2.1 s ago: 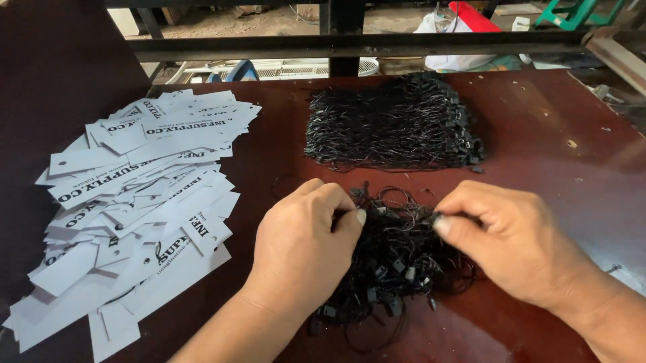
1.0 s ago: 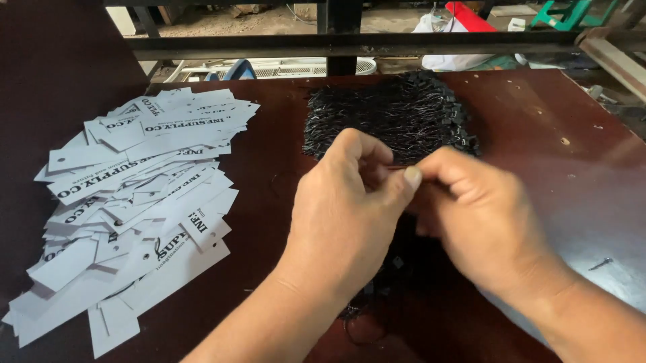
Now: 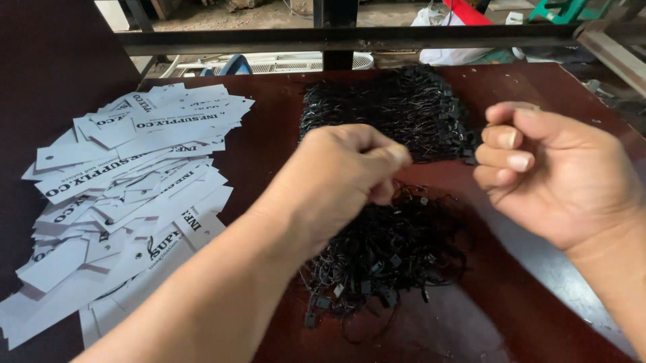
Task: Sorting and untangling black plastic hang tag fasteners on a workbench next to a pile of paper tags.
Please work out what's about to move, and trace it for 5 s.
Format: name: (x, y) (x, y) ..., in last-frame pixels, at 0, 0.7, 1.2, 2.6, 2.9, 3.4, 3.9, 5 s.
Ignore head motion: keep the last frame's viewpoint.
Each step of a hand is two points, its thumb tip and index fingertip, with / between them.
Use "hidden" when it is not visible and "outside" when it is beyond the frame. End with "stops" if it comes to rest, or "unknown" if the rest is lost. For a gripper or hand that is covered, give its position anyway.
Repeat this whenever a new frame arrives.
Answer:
black hang tag fastener: (454, 156) (393, 138) (389, 124) hidden hidden hidden hidden hidden
left hand: (406, 153)/(406, 172) (315, 128)/(308, 148) (311, 129)/(312, 141) (351, 196)/(350, 209) (353, 195)/(351, 206) (350, 198)/(350, 209) stops
right hand: (521, 122)/(500, 116) (479, 119)/(479, 126) (465, 112)/(466, 111) (457, 202)/(459, 198) (462, 193)/(459, 185) (520, 159)/(517, 147) (455, 196)/(456, 209) (459, 205)/(455, 208)

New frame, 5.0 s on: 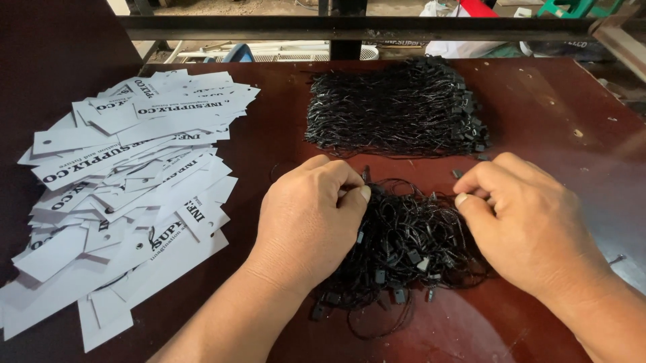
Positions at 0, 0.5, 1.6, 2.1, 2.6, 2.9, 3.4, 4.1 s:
tangled pile of black tag fasteners: (396, 244) (397, 245) (402, 248) (396, 239) (405, 233) (408, 231) (403, 235) (396, 249)
left hand: (358, 191)/(356, 204) (357, 189)/(357, 206) (404, 219)/(365, 198) (358, 174)/(353, 175) (356, 242)/(381, 217) (366, 226)/(355, 211) (350, 195)/(347, 200) (373, 187)/(382, 170)
right hand: (470, 199)/(465, 203) (470, 190)/(447, 167) (465, 225)/(460, 219) (467, 237)/(461, 208) (485, 208)/(481, 210) (491, 203)/(487, 189) (497, 197)/(491, 189) (385, 212)/(387, 205)

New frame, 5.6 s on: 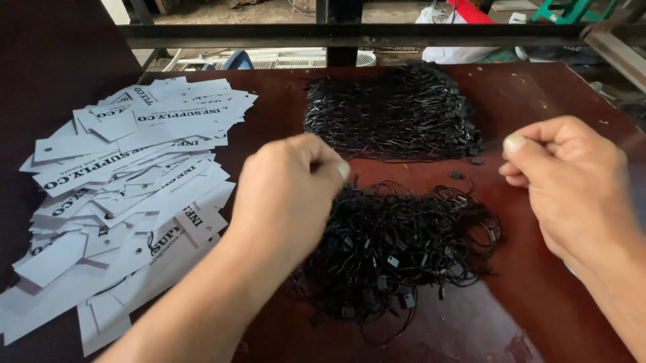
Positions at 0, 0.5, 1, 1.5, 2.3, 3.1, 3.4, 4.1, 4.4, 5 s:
tangled pile of black tag fasteners: (389, 250) (389, 250) (389, 250) (393, 257) (398, 260) (392, 259) stops
black hang tag fastener: (426, 163) (403, 122) (400, 119) hidden hidden hidden hidden hidden hidden hidden
black hang tag fastener: hidden hidden hidden hidden hidden (387, 194) (419, 187) (441, 177) (447, 175) (447, 183)
left hand: (338, 166)/(340, 185) (319, 126)/(314, 139) (312, 124)/(312, 128) (367, 187)/(349, 213) (356, 191)/(342, 208) (354, 186)/(341, 217) (434, 216)/(445, 171) (353, 211)/(354, 232) (358, 202)/(353, 215) (346, 206)/(364, 193)
right hand: (510, 139)/(514, 141) (481, 113)/(478, 116) (489, 114)/(479, 111) (439, 213)/(438, 216) (445, 200)/(444, 200) (421, 182)/(417, 191) (426, 187)/(422, 187) (521, 145)/(517, 131) (537, 134)/(542, 127) (495, 164)/(504, 149)

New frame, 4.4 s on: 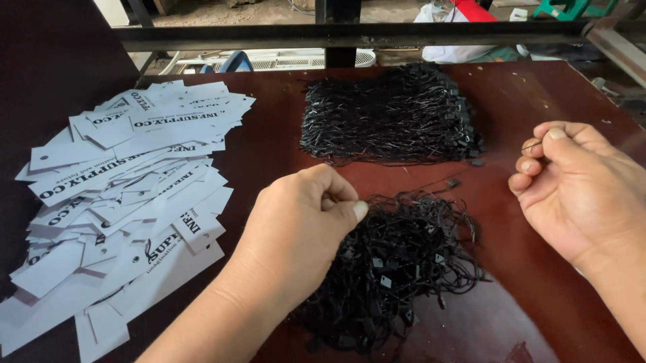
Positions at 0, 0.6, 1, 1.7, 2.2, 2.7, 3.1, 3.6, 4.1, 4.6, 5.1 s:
tangled pile of black tag fasteners: (389, 264) (389, 264) (389, 264) (389, 264) (389, 264) (389, 264) (389, 264) (389, 264) (376, 264) (368, 267) (368, 267)
black hang tag fastener: (449, 178) (449, 186) (449, 179) (443, 167) (402, 133) (388, 120) hidden hidden hidden hidden hidden
left hand: (359, 207)/(353, 220) (346, 211)/(364, 197) (370, 200)/(357, 176) (369, 178)/(356, 211) (305, 141)/(304, 158) (296, 127)/(308, 137) (341, 153)/(348, 166) (354, 201)/(346, 200) (340, 212)/(328, 223) (362, 201)/(370, 201) (337, 191)/(345, 190)
right hand: (541, 136)/(546, 129) (498, 167)/(507, 152) (487, 156)/(483, 149) (518, 158)/(523, 145) (493, 124)/(493, 122) (466, 110)/(466, 108) (465, 169)/(458, 158) (451, 217)/(447, 219) (454, 214)/(448, 211) (383, 219)/(370, 192) (407, 195)/(401, 207)

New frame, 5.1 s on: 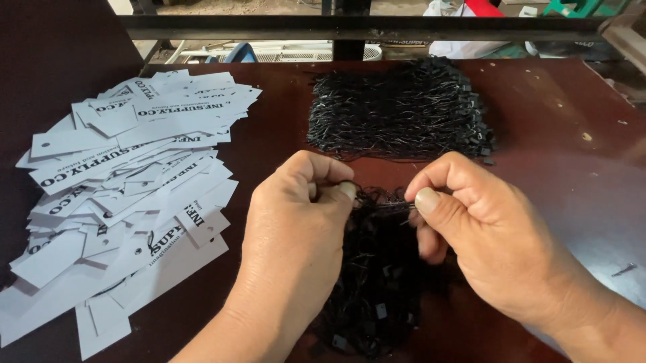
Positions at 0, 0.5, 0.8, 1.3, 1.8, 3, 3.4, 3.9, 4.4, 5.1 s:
tangled pile of black tag fasteners: (382, 272) (382, 272) (382, 272) (382, 272) (382, 272) (382, 272) (382, 272) (382, 272) (398, 261) (396, 259)
black hang tag fastener: (388, 205) (409, 178) (426, 161) (454, 176) (454, 162) (406, 100) (404, 108) hidden hidden hidden
left hand: (346, 189)/(355, 188) (422, 192)/(410, 126) (379, 173)/(388, 190) (383, 206)/(335, 229) (489, 186)/(453, 140) (309, 102)/(321, 113) (317, 109)/(330, 115) (323, 114)/(337, 126) (365, 198)/(354, 211) (362, 198)/(353, 214)
right hand: (418, 194)/(411, 206) (432, 178)/(407, 162) (458, 146)/(453, 136) (533, 139)/(531, 141) (461, 151)/(460, 143) (493, 93)/(492, 95) (483, 98)/(483, 100) (483, 146)/(472, 141) (477, 200)/(477, 211) (490, 201)/(464, 189)

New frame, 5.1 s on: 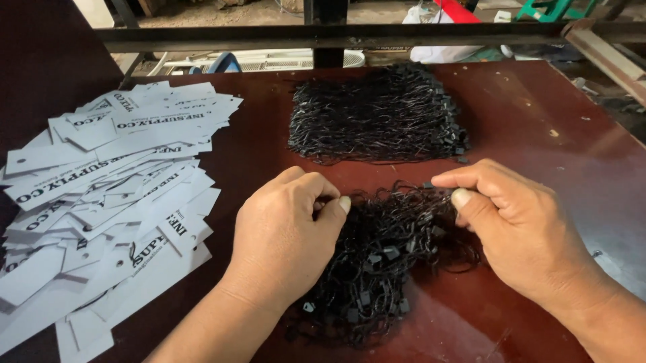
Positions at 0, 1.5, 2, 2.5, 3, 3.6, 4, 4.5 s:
tangled pile of black tag fasteners: (373, 257) (374, 259) (371, 261) (375, 262) (379, 276) stops
black hang tag fastener: hidden (452, 199) (448, 198) (452, 191) (433, 168) (437, 169) (430, 117) (376, 114)
left hand: (341, 201)/(333, 216) (340, 203)/(333, 214) (350, 196)/(340, 213) (354, 201)/(337, 180) (441, 184)/(440, 172) (454, 195)/(449, 173) (342, 131)/(342, 152) (296, 115)/(303, 119)
right hand: (463, 197)/(438, 187) (476, 182)/(468, 184) (481, 180)/(463, 180) (473, 184)/(459, 183) (445, 167)/(434, 156) (447, 161)/(438, 144) (510, 105)/(511, 106) (454, 106)/(447, 100)

